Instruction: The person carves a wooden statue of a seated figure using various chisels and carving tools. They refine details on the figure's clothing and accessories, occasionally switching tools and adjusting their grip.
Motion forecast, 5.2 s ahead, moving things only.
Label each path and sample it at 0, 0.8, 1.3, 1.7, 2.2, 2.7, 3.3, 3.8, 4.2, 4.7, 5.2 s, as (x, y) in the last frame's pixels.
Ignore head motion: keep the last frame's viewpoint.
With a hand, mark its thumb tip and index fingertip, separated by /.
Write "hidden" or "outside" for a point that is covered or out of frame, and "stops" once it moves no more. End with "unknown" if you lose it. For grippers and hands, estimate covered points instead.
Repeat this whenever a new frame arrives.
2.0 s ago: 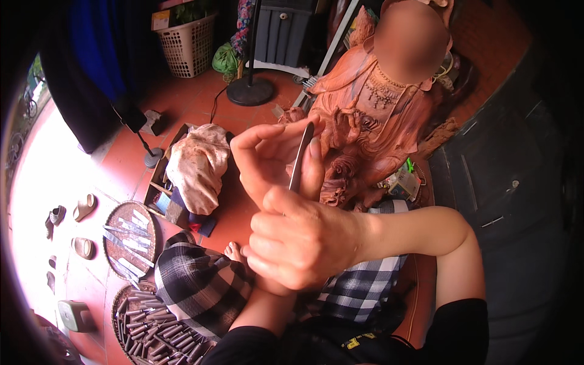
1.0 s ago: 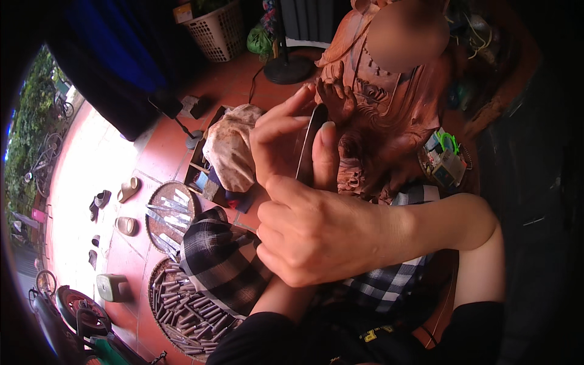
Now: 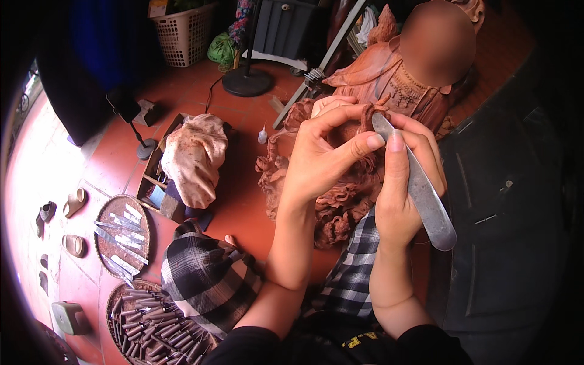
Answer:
flat metal scraping blade: (417, 181) (419, 174) (424, 177) (412, 178) (419, 181) (410, 174) (408, 177) (400, 179) (409, 178) (419, 167) (417, 168)
left hand: (382, 144)/(370, 116) (374, 133)/(371, 113) (363, 136)/(369, 113) (355, 135)/(364, 115) (354, 138)/(362, 115) (351, 141)/(357, 115) (353, 143)/(358, 114) (352, 144)/(357, 115) (352, 144)/(356, 115) (365, 138)/(356, 115) (372, 138)/(354, 112)
right hand: (394, 134)/(390, 134) (391, 121)/(390, 118) (399, 121)/(391, 122) (380, 124)/(383, 123) (382, 124)/(383, 124) (382, 129)/(384, 121) (383, 132)/(386, 123) (384, 134)/(387, 123) (383, 136)/(384, 123) (382, 135)/(385, 128) (384, 135)/(386, 131)

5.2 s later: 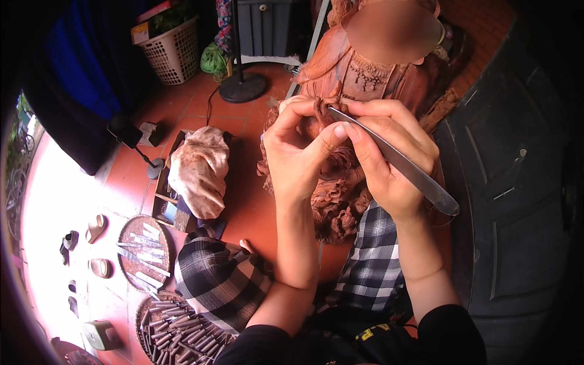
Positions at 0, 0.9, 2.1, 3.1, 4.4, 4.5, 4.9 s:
flat metal scraping blade: (396, 159) hidden (285, 184) hidden (400, 143) (400, 144) (400, 153)
left hand: (346, 132)/(325, 108) (344, 141)/(312, 131) (307, 145)/(253, 154) (328, 155)/(299, 145) (329, 155)/(290, 126) (320, 154)/(288, 131) (311, 141)/(287, 140)
right hand: (352, 129)/(355, 124) (304, 232)/(316, 242) (287, 278)/(294, 269) (374, 282)/(390, 248) (358, 148)/(360, 122) (355, 144)/(356, 124) (352, 131)/(350, 124)

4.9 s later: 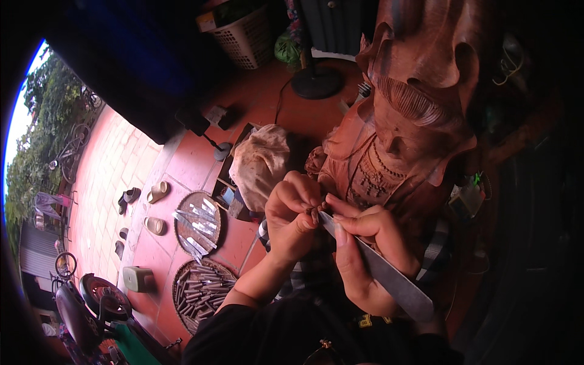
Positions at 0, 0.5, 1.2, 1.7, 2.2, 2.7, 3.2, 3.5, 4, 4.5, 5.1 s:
flat metal scraping blade: (375, 264) (377, 260) (382, 255) (385, 271) (379, 255) (381, 261) (425, 259) (409, 261) (396, 252) (393, 258) (393, 257)
left hand: (312, 224)/(301, 209) (310, 224)/(301, 210) (314, 239)/(294, 207) (279, 241)/(247, 220) (307, 249)/(265, 191) (325, 231)/(312, 206) (343, 223)/(320, 205) (339, 236)/(328, 195) (366, 233)/(354, 198) (368, 228)/(357, 199) (367, 228)/(360, 199)
right hand: (342, 231)/(343, 225) (330, 232)/(340, 224) (347, 243)/(357, 223) (350, 285)/(371, 260) (358, 266)/(367, 242) (345, 240)/(354, 227) (410, 252)/(415, 227) (377, 243)/(395, 229) (361, 224)/(362, 216) (362, 222)/(365, 217) (370, 221)/(370, 213)

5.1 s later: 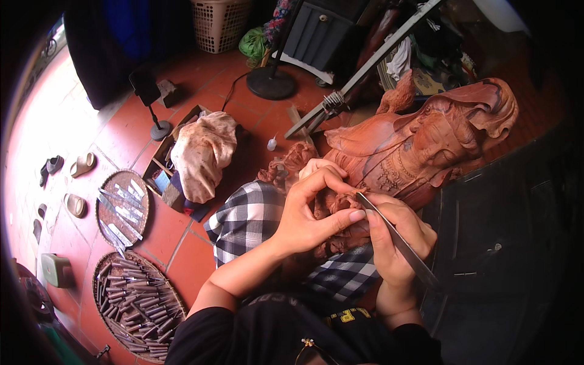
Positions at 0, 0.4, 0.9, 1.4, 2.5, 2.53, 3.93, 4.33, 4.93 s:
flat metal scraping blade: (400, 240) (402, 228) (394, 229) (398, 236) (390, 257) (390, 257) (338, 247) (349, 235) (341, 246)
left hand: (359, 220)/(351, 194) (352, 224)/(334, 186) (357, 218)/(338, 186) (360, 228)/(335, 189) (300, 252)/(260, 199) (303, 253)/(263, 193) (348, 231)/(326, 223) (348, 222)/(333, 215) (355, 226)/(327, 214)
right hand: (378, 211)/(378, 204) (370, 210)/(368, 201) (358, 216)/(359, 205) (366, 225)/(378, 215) (395, 263)/(398, 263) (397, 262)/(398, 262) (279, 309)/(304, 304) (280, 295)/(311, 294) (282, 316)/(307, 307)

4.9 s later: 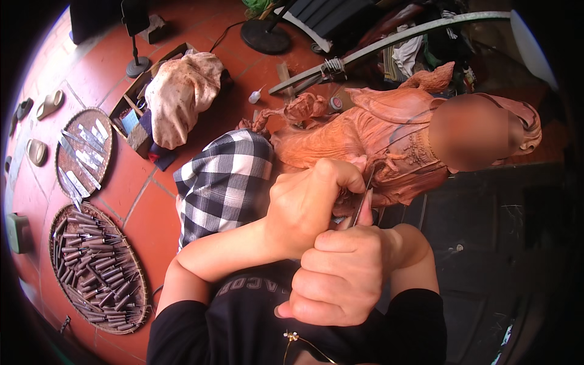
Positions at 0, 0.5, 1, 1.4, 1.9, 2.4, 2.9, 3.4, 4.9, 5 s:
flat metal scraping blade: (358, 214) (366, 204) (366, 205) (362, 208) (363, 207) (344, 209) (339, 208) (377, 268) (412, 188) (412, 192)
left hand: (377, 194)/(352, 175) (378, 191)/(354, 168) (377, 193)/(355, 164) (377, 196)/(348, 164) (378, 196)/(350, 165) (364, 196)/(339, 166) (354, 197)/(329, 155) (330, 271)/(333, 250) (374, 197)/(337, 171) (375, 192)/(335, 169)
right hand: (280, 294)/(314, 283) (282, 284)/(317, 276) (285, 298)/(321, 285) (279, 297)/(312, 283) (276, 287)/(309, 279) (272, 294)/(301, 283) (265, 292)/(295, 282) (359, 290)/(363, 275) (411, 195)/(415, 186) (411, 194)/(415, 186)

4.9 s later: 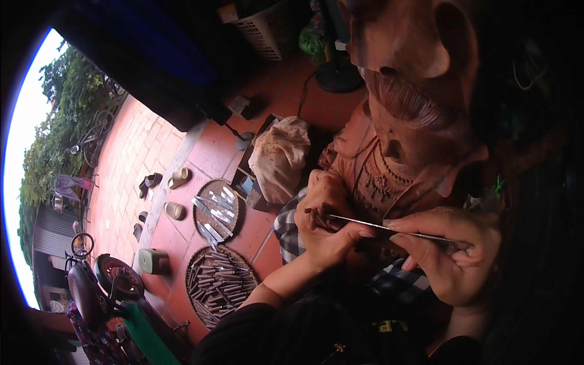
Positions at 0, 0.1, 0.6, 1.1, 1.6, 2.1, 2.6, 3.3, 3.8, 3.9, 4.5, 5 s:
flat metal scraping blade: (399, 231) (400, 235) (422, 228) (438, 245) (441, 274) (394, 295) (321, 277) (306, 218) (291, 215) (300, 219) hidden hidden
left hand: (383, 240)/(347, 217) (384, 234)/(346, 214) (383, 222)/(351, 211) (372, 238)/(363, 194) (317, 186)/(306, 153) (297, 258)/(287, 234) (323, 266)/(319, 262) (310, 227)/(268, 227) (303, 217)/(282, 224) (309, 216)/(285, 223) (312, 216)/(297, 231) (304, 220)/(297, 221)
right hand: (403, 238)/(399, 228) (404, 238)/(400, 228) (436, 239)/(433, 220) (455, 276)/(471, 233) (449, 305)/(466, 277) (399, 311)/(409, 299) (279, 326)/(283, 322) (289, 294)/(291, 291) (286, 302)/(288, 301) (285, 300)/(287, 300) (278, 303)/(279, 302) (281, 310)/(284, 309)

